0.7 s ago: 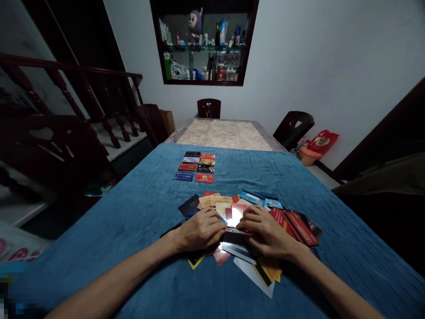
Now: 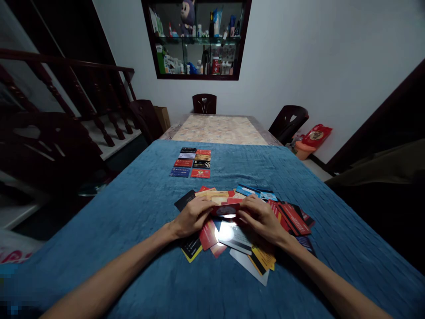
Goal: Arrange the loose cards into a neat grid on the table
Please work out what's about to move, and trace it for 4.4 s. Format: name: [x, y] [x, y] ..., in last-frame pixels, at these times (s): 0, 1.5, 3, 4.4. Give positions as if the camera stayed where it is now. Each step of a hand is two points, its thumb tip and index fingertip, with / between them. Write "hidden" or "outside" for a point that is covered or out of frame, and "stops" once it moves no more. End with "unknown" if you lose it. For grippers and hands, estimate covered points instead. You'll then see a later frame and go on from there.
red card with white heart: [227, 209] [222, 202] [219, 198] [224, 168]
left hand: [211, 210]/[220, 207] [212, 202]/[218, 200] [207, 198]/[212, 196] [215, 176]/[221, 164]
right hand: [239, 209]/[238, 213] [230, 206]/[226, 206] [229, 204]/[225, 193] [232, 175]/[227, 164]

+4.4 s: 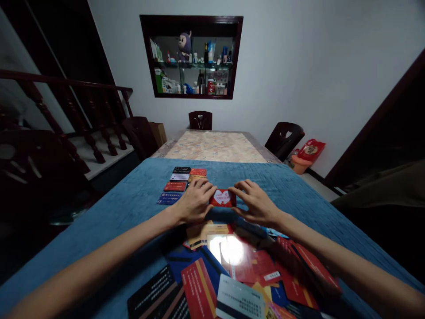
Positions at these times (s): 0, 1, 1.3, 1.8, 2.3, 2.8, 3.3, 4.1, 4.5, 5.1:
red card with white heart: [222, 198] [216, 171] [216, 171] [216, 172] stops
red card with gold emblem: [244, 261] [244, 261] [244, 261] [244, 261] [244, 261] [244, 261] [244, 261] [244, 261] [244, 261] [238, 256]
left hand: [212, 206]/[219, 191] [211, 176]/[212, 173] [210, 176]/[211, 174] [211, 175]/[212, 173] [211, 175]/[214, 175] [210, 176]/[213, 176] [215, 182]/[219, 181] [228, 230]/[233, 231] [235, 257]/[237, 264] [227, 251]/[241, 259]
right hand: [233, 206]/[226, 191] [223, 175]/[221, 172] [223, 175]/[221, 172] [223, 176]/[221, 173] [222, 175]/[221, 174] [227, 177]/[224, 171] [237, 186]/[233, 182] [251, 233]/[243, 231] [248, 253]/[237, 250] [245, 279]/[236, 248]

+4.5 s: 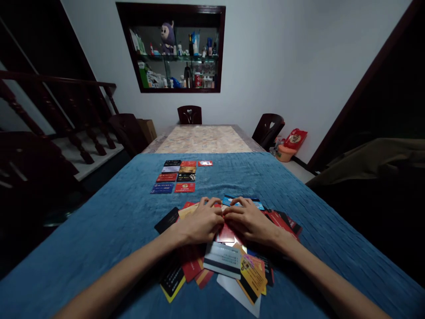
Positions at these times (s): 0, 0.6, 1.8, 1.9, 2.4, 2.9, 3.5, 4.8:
red card with gold emblem: [224, 231] [223, 229] [224, 206] [224, 206] [223, 210] [223, 210] [224, 206] [186, 185]
left hand: [219, 228]/[221, 233] [212, 224]/[224, 229] [213, 206]/[219, 205] [212, 205]/[219, 204] [211, 208]/[220, 208] [210, 207]/[221, 206] [212, 205]/[220, 199] [178, 190]/[183, 183]
right hand: [230, 224]/[221, 223] [226, 242]/[220, 221] [238, 206]/[233, 201] [239, 206]/[233, 197] [234, 212]/[226, 201] [234, 212]/[225, 200] [236, 209]/[228, 197] [194, 191]/[192, 182]

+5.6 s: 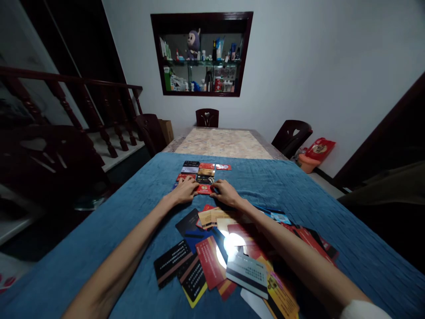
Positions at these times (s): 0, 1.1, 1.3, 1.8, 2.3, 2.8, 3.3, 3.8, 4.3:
dark red card with text and orange stripes: [245, 236] [245, 236] [245, 236] [245, 236] [245, 236] [245, 236] [244, 232] [244, 235] [243, 223]
left hand: [197, 193]/[200, 189] [198, 192]/[199, 191] [199, 193]/[200, 190] [209, 193]/[211, 194] [235, 227]/[236, 227] [239, 241]/[242, 232] [242, 245]/[241, 239] [240, 247]/[245, 238] [233, 229]/[242, 227]
right hand: [210, 195]/[210, 190] [209, 195]/[209, 191] [210, 195]/[209, 187] [226, 191]/[221, 190] [249, 222]/[244, 221] [256, 242]/[250, 229] [254, 245]/[250, 235] [254, 242]/[250, 238] [256, 225]/[251, 225]

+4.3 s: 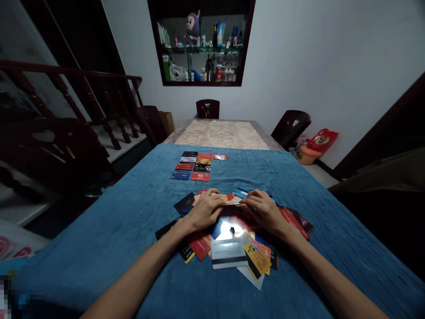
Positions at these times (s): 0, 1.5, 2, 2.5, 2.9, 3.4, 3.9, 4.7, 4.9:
dark red card with text and orange stripes: [232, 204] [228, 199] [228, 199] [227, 199] [218, 195] [197, 175] [185, 165] stops
left hand: [223, 208]/[231, 207] [215, 199]/[223, 190] [215, 199]/[224, 191] [213, 203]/[223, 188] [205, 199]/[215, 185] [186, 182]/[195, 168] [178, 170]/[184, 161] [177, 171]/[183, 166] [178, 171]/[183, 167]
right hand: [242, 205]/[239, 205] [242, 202]/[235, 192] [236, 206]/[233, 191] [235, 205]/[233, 189] [230, 201]/[225, 187] [206, 184]/[205, 170] [193, 171]/[193, 162] [187, 171]/[191, 166] [188, 171]/[192, 167]

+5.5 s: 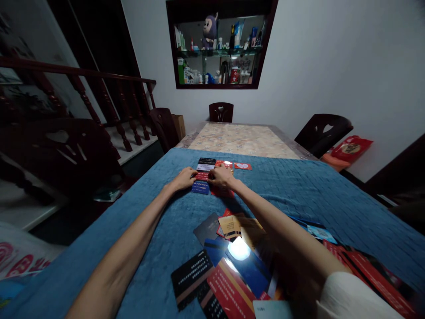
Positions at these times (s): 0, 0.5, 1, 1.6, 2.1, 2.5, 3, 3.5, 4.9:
pale gray card with magnetic stripe: [272, 311] [272, 311] [272, 311] [272, 311] [272, 311] [272, 306] [263, 275] [260, 265] [260, 236]
left hand: [196, 178]/[199, 176] [195, 178]/[198, 176] [197, 172]/[199, 173] [226, 194]/[229, 196] [278, 269]/[278, 262] [284, 314]/[276, 273] [266, 263]/[261, 255] [265, 258]/[261, 256] [243, 239]/[260, 236]
right hand: [208, 179]/[210, 178] [210, 179]/[211, 176] [230, 179]/[228, 179] [266, 205]/[264, 208] [286, 246]/[286, 247] [287, 268]/[287, 268] [289, 304]/[281, 273] [285, 296]/[273, 269] [290, 245]/[278, 239]

